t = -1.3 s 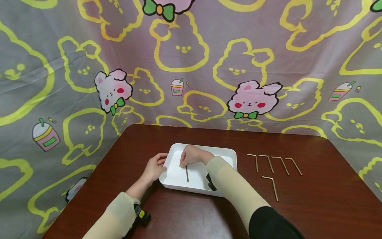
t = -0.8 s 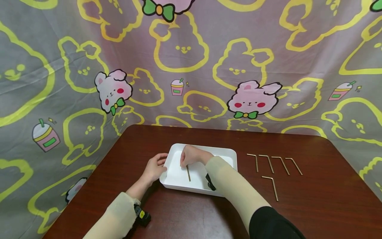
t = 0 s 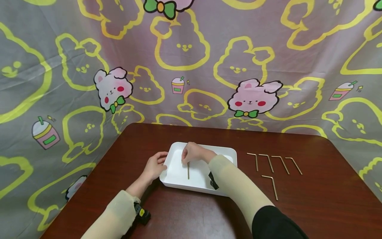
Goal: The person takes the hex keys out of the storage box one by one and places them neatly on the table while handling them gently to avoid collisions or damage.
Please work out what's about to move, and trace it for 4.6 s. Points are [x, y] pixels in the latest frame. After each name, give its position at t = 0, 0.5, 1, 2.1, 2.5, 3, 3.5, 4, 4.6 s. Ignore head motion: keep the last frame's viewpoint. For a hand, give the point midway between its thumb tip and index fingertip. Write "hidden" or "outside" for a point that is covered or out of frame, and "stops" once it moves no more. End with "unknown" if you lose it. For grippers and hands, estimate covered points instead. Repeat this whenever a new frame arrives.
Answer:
L-shaped metal hex key: [188, 169] [189, 166] [191, 164] [222, 150] [240, 149] [268, 161] [283, 171] [292, 184] hidden
right hand: [183, 163] [183, 159] [185, 154] [217, 142] [235, 140] [263, 151] [278, 161] [287, 173] unknown

